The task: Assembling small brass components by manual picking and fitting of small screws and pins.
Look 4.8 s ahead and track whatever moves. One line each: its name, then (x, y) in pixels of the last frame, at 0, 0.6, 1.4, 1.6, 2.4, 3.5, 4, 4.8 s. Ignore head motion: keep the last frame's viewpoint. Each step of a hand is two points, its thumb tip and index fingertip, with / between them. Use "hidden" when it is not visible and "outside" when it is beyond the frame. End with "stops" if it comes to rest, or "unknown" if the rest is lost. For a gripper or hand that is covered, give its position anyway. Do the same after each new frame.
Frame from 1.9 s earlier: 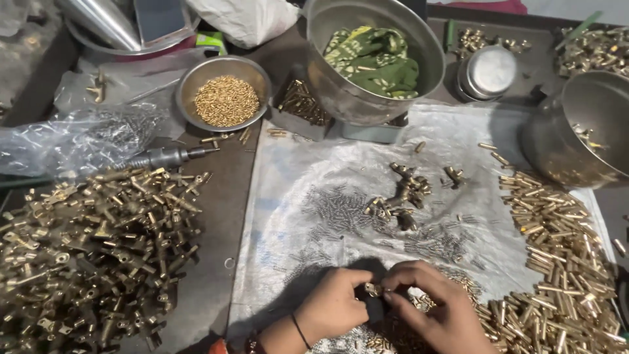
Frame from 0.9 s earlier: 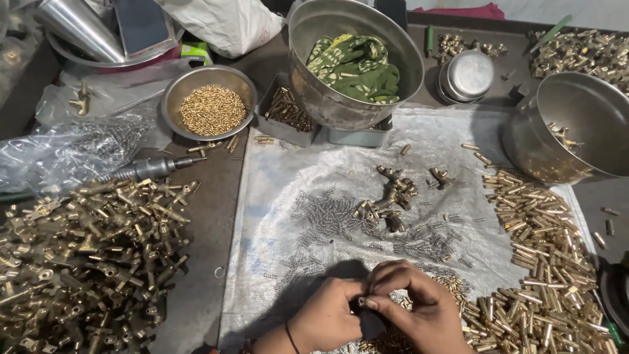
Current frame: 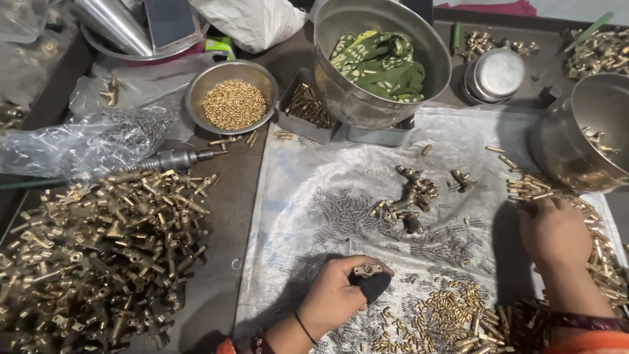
brass cross-shaped fitting: (368, 269) (375, 285) (380, 289) (379, 287) (360, 278) (356, 297) (355, 294) (346, 282)
left hand: (385, 283)/(392, 277) (390, 296)/(390, 291) (396, 306)/(391, 300) (392, 300)/(394, 301) (369, 257)/(379, 277) (371, 262)/(382, 277) (372, 263)/(375, 286) (345, 245)/(349, 234)
right hand: (520, 211)/(534, 208) (403, 276)/(392, 266) (400, 280)/(389, 270) (395, 291)/(386, 275) (416, 284)/(417, 268) (380, 294)/(387, 283) (412, 229)/(421, 215) (404, 264)/(404, 251)

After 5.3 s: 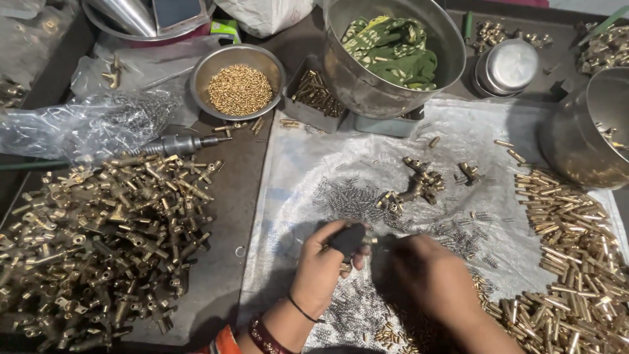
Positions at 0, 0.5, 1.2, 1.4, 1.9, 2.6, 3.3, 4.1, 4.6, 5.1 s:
brass cross-shaped fitting: (345, 266) (363, 283) (359, 270) (358, 267) hidden hidden hidden (347, 286) (347, 289) (352, 290)
brass cross-shaped fitting: (366, 240) (374, 269) (365, 267) (379, 256) (364, 247) (377, 264) (371, 266) (365, 268) (365, 261) hidden
small brass tube: (516, 155) (516, 155) (516, 155) (516, 155) (513, 149) (389, 254) hidden hidden hidden hidden
left hand: (353, 239)/(365, 231) (364, 288)/(373, 257) (362, 277)/(369, 250) (373, 268)/(378, 244) (376, 256)/(371, 251) (386, 274)/(385, 271) (377, 254)/(382, 264) (366, 242)/(373, 266) (359, 241)/(369, 257) (368, 244)/(369, 264)
right hand: (398, 265)/(401, 247) (408, 262)/(405, 250) (385, 270)/(383, 260) (425, 243)/(423, 226) (511, 161)/(514, 148) (402, 256)/(393, 251) (411, 274)/(410, 257) (410, 279)/(412, 264) (384, 273)/(387, 262) (378, 278)/(383, 265)

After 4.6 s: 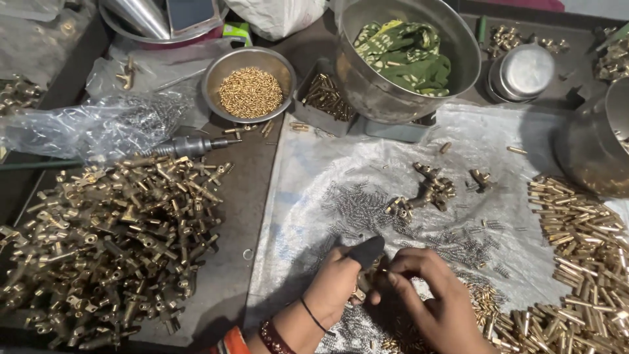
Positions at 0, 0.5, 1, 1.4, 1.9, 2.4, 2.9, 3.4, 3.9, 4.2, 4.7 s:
brass cross-shaped fitting: (392, 206) (392, 206) (392, 206) (392, 206) (410, 211) (384, 262) (400, 275) (401, 271) (403, 272) (405, 279) (395, 275)
left hand: (371, 246)/(381, 263) (380, 249)/(381, 269) (296, 227)/(299, 211) (295, 231)/(303, 199) (390, 265)/(398, 261) (400, 276)/(400, 271) (387, 286)/(396, 264) (395, 287)/(397, 267) (410, 285)/(401, 276) (412, 290)/(406, 282) (409, 285)/(413, 294)
right hand: (396, 280)/(399, 269) (390, 285)/(395, 271) (401, 282)/(404, 274) (401, 282)/(401, 269) (421, 217)/(408, 196) (468, 237)/(471, 218) (495, 244)/(498, 232) (417, 275)/(418, 265) (559, 241)/(566, 231) (429, 277)/(423, 263) (422, 291)/(417, 272)

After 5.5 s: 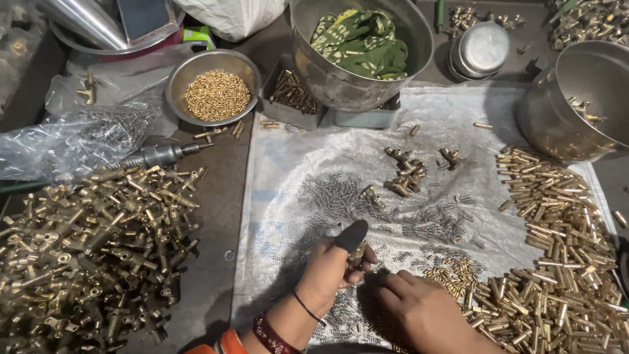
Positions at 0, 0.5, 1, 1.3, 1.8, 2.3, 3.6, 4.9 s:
brass cross-shaped fitting: (374, 199) (374, 199) (374, 199) (374, 199) (384, 193) (375, 249) (378, 259) (378, 264)
left hand: (361, 228)/(370, 257) (348, 241)/(357, 249) (354, 244)/(363, 255) (361, 241)/(376, 255) (361, 248)/(372, 241) (380, 262)/(382, 243) (383, 278)/(382, 264) (389, 276)/(388, 268)
right hand: (395, 314)/(385, 292) (381, 264)/(378, 252) (373, 270)/(374, 258) (374, 272)/(378, 258) (385, 209)/(385, 198) (434, 194)/(434, 183) (494, 204)/(504, 199) (412, 261)/(407, 252)

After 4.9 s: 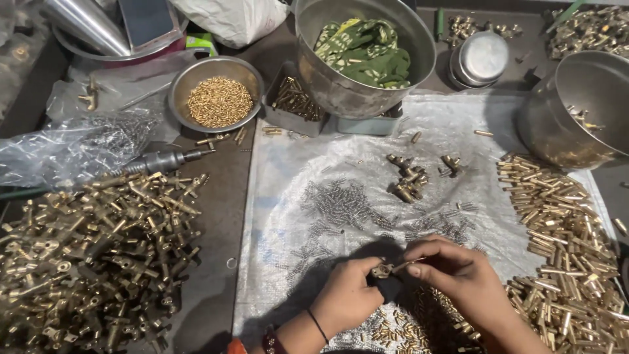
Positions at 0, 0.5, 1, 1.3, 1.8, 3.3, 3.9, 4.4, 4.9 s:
brass cross-shaped fitting: hidden hidden hidden hidden hidden (363, 294) (364, 293) (361, 281) hidden
brass cross-shaped fitting: (380, 271) (385, 283) (360, 270) (364, 265) (356, 269) (381, 266) hidden hidden hidden
left hand: (393, 283)/(391, 275) (397, 296)/(393, 295) (370, 245)/(377, 265) (365, 241)/(375, 268) (358, 244)/(369, 265) (371, 241)/(388, 279) (378, 261)/(387, 278) (364, 251)/(374, 256) (369, 253)/(378, 260)
right hand: (416, 269)/(410, 260) (403, 280)/(398, 266) (397, 317)/(389, 299) (391, 323)/(382, 304) (386, 280)/(385, 267) (413, 263)/(402, 256) (425, 266)/(415, 257) (398, 226)/(385, 211) (422, 222)/(414, 207)

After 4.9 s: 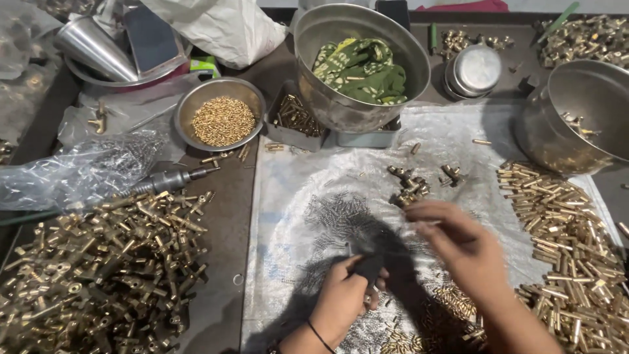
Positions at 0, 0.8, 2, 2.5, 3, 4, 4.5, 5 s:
brass cross-shaped fitting: (402, 200) (402, 200) (402, 200) (402, 200) (402, 200) (409, 207) (361, 249) (375, 274)
left hand: (373, 263)/(381, 270) (388, 282)/(395, 275) (368, 246)/(380, 266) (360, 244)/(376, 276) (370, 259)/(383, 276) (385, 268)/(388, 265) (370, 260)/(375, 252) (391, 284)/(391, 277)
right hand: (424, 232)/(415, 216) (530, 245)/(538, 235) (401, 313)/(392, 296) (397, 282)/(394, 270) (389, 289)/(390, 275) (405, 225)/(409, 210) (394, 276)/(388, 255) (396, 278)/(394, 267)

